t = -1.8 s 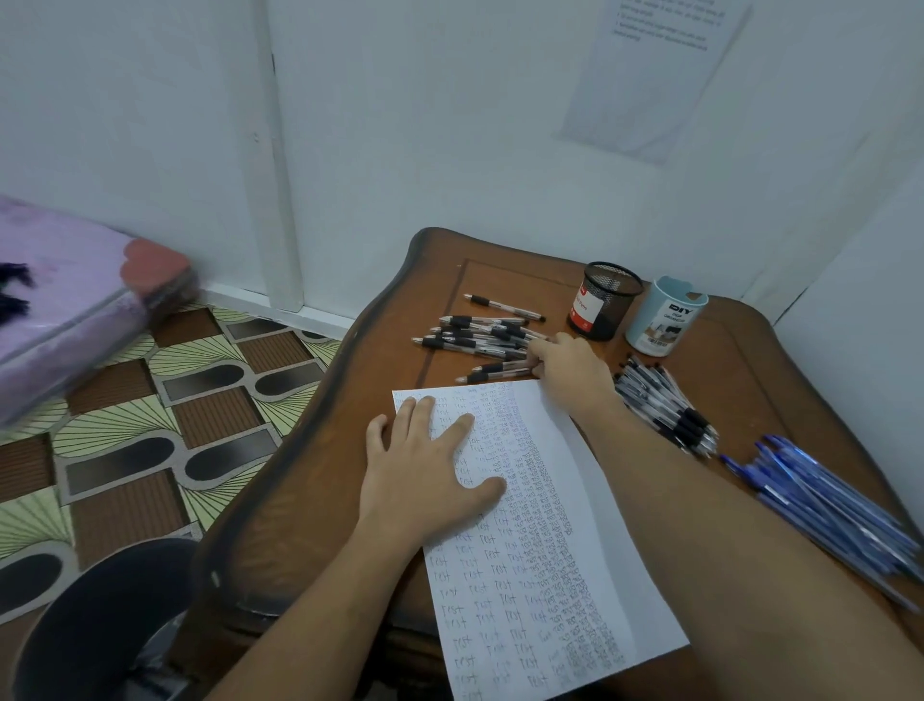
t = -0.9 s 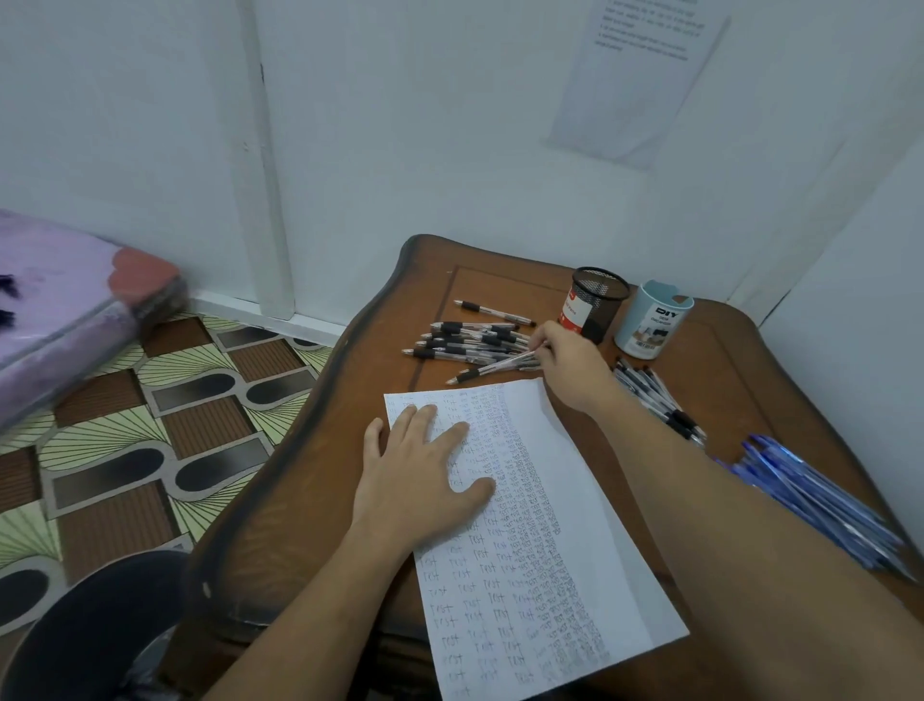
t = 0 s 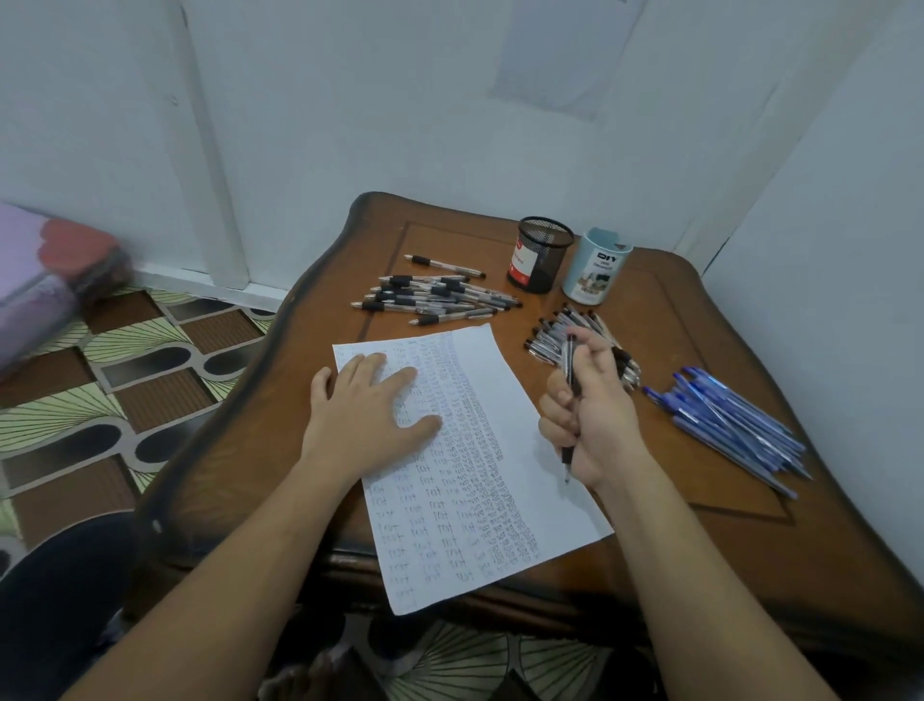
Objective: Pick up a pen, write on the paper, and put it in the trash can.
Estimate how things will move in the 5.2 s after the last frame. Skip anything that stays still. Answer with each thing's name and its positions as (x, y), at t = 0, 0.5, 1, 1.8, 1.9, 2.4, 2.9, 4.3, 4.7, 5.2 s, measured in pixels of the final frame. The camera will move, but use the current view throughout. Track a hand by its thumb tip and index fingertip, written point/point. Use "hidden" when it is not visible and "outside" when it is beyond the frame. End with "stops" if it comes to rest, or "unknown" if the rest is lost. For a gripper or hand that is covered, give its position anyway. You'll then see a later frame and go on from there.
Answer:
clear pen with black grip: (569, 405) (591, 390) (570, 422) (564, 423) (565, 423) (566, 422) (568, 422) (578, 378) (603, 280) (585, 324)
right hand: (579, 346)/(557, 329) (595, 364)/(536, 372) (514, 399)/(510, 408) (504, 435)/(538, 452) (505, 438)/(540, 450) (509, 436)/(543, 446) (511, 435)/(545, 447) (567, 347)/(556, 360) (593, 284)/(596, 302) (577, 329)/(580, 323)

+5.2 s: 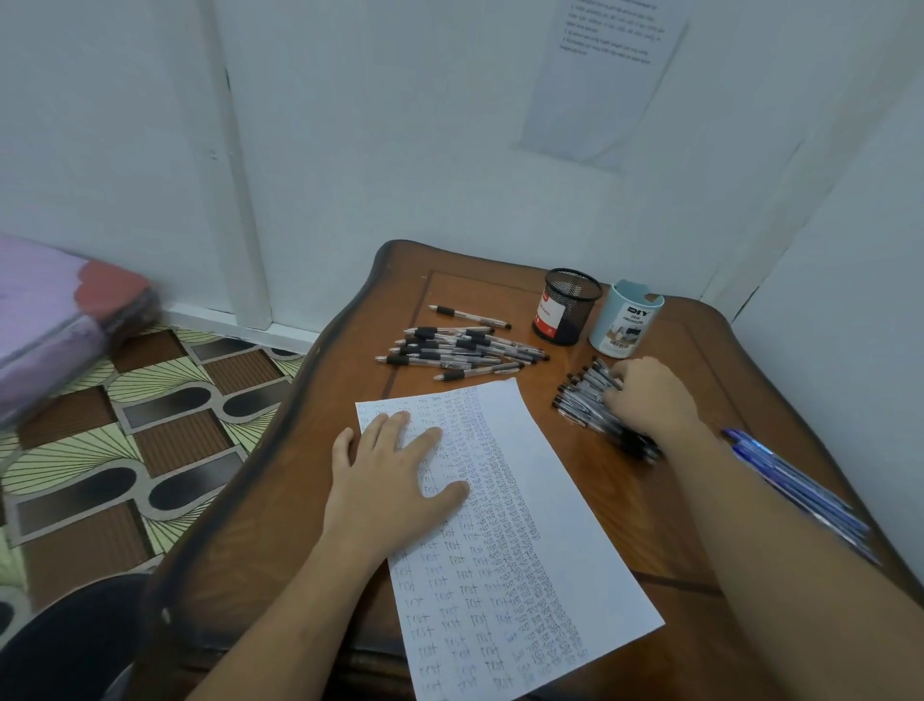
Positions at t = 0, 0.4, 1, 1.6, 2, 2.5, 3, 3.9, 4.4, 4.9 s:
clear pen with black grip: (478, 371) (478, 371) (482, 375) (578, 386) (589, 420) (616, 454) (618, 502) (607, 502) stops
right hand: (610, 388)/(612, 380) (517, 372)/(489, 351) (521, 378)/(518, 375) (588, 340)/(588, 314) (583, 365)/(574, 348) (613, 413)/(551, 440) (535, 492)/(568, 517) (538, 512)/(575, 529) (541, 512)/(578, 528) (544, 513)/(583, 527)

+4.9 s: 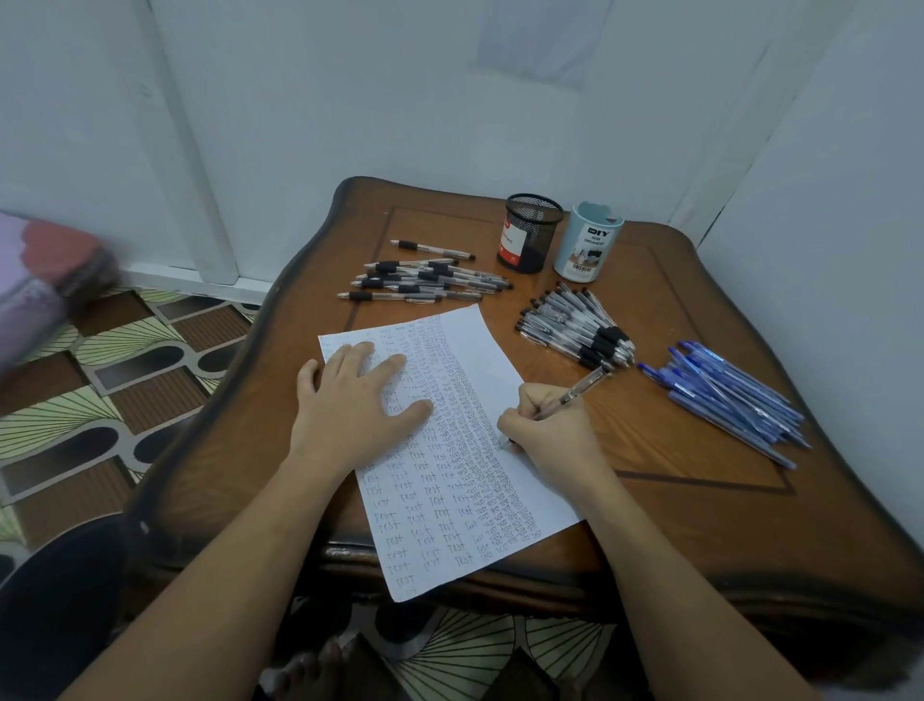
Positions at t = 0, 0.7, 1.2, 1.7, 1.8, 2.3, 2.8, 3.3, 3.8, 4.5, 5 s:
clear pen with black grip: (559, 403) (597, 394) (564, 385) (595, 274) (594, 280) (599, 304) hidden hidden hidden hidden hidden
clear pen with black grip: hidden (441, 292) (441, 292) (441, 292) (441, 292) (441, 292) (434, 292) (500, 270) (548, 331) (564, 403) (563, 406)
right hand: (504, 421)/(538, 429) (536, 390)/(551, 405) (565, 343)/(527, 356) (593, 284)/(587, 273) (596, 289)/(589, 276) (590, 300)/(580, 291) (478, 295)/(465, 294) (527, 233)/(523, 234) (570, 289)/(499, 311) (500, 415)/(531, 428) (503, 426)/(542, 434)

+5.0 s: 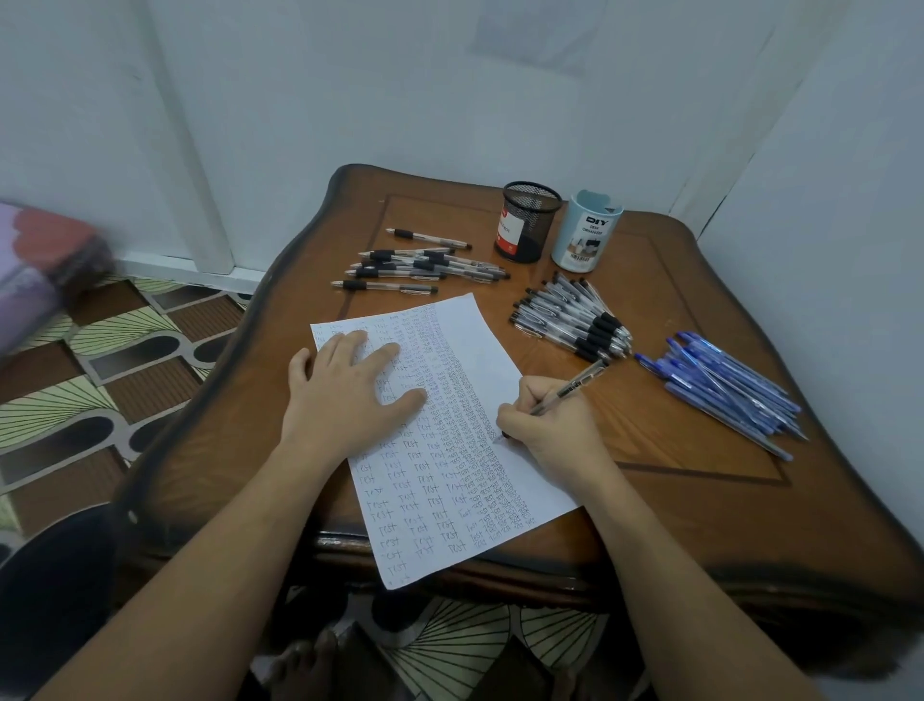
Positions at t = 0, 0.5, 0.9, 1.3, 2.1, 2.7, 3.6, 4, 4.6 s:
clear pen with black grip: (557, 396) (558, 397) (558, 395) (559, 395) (599, 379) (585, 275) hidden hidden hidden
clear pen with black grip: (385, 286) (385, 286) (385, 286) (385, 286) (385, 286) (385, 286) (385, 287) (402, 278) (541, 328)
right hand: (498, 416)/(536, 425) (503, 414)/(542, 424) (502, 415)/(537, 423) (504, 417)/(542, 421) (578, 345)/(566, 371) (572, 294)/(599, 296) (439, 290)/(428, 282) (449, 268)/(446, 272) (532, 284)/(543, 251)

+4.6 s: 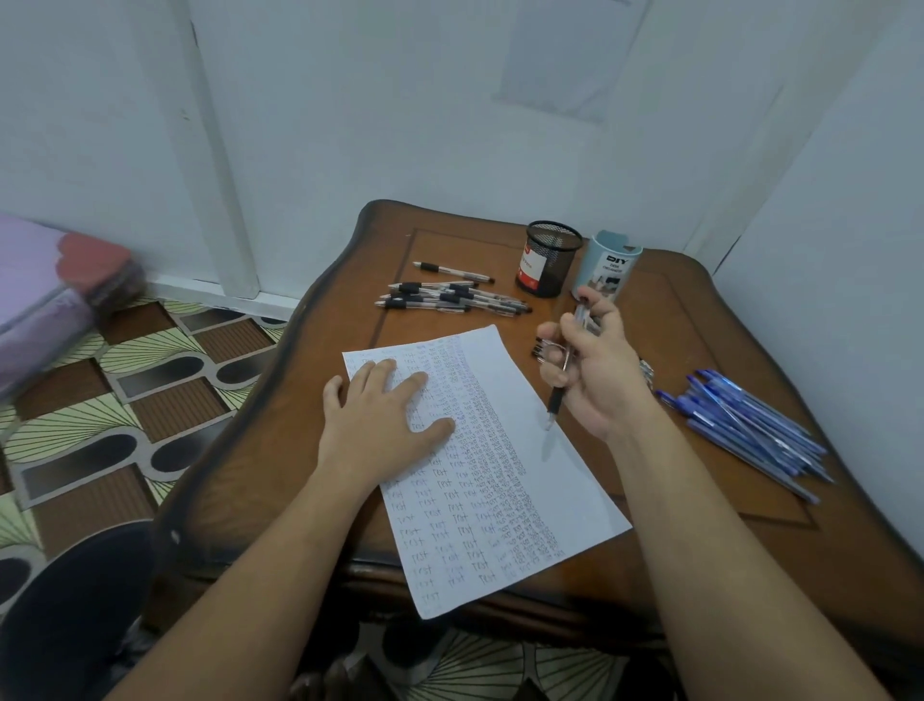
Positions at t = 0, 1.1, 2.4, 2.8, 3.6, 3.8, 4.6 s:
clear pen with black grip: (567, 364) (593, 442) (594, 441) (595, 441) (620, 422) (608, 414) (613, 332)
right hand: (560, 322)/(572, 292) (515, 442)/(543, 450) (538, 450)/(573, 464) (539, 449)/(575, 463) (631, 375)/(588, 391) (605, 376)/(575, 389) (610, 334)/(597, 314)

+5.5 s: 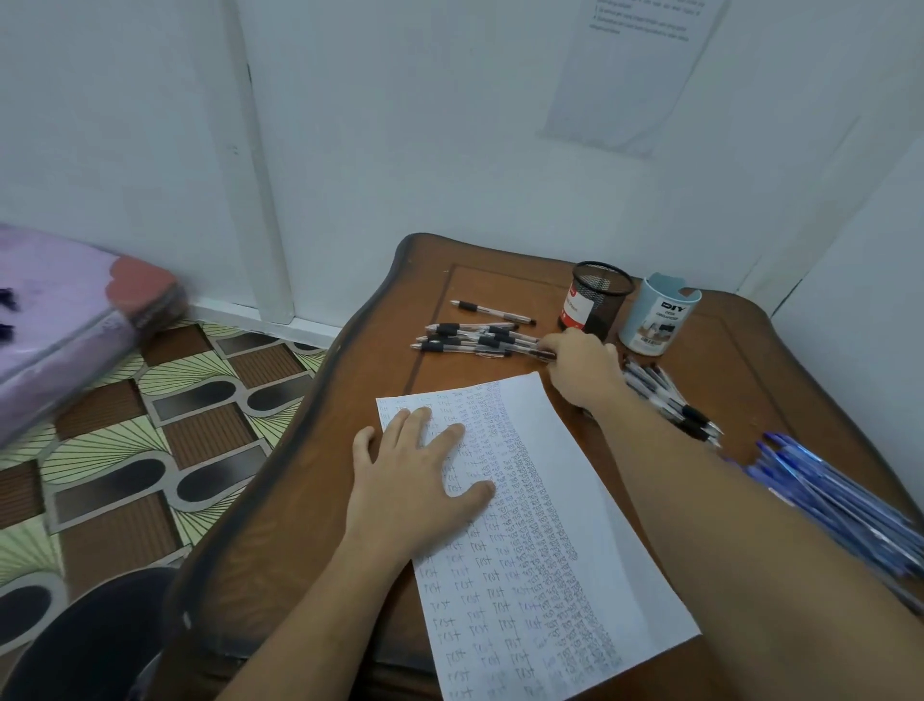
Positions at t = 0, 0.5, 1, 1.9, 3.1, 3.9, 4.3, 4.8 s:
clear pen with black grip: (518, 347) (542, 323) (659, 431) (624, 441) (620, 459) (623, 461) (628, 456) (627, 452)
white sheet of paper with writing: (517, 530) (506, 517) (499, 486) stops
left hand: (493, 468)/(462, 412) (486, 460)/(464, 419) (488, 449)/(474, 411) (509, 478)/(479, 413) stops
right hand: (552, 356)/(535, 341) (569, 321)/(561, 322) (687, 381)/(657, 363) (608, 411)/(569, 429) (556, 474)/(592, 489) (560, 473)/(600, 488) (566, 459)/(598, 478) (628, 409)/(589, 420)

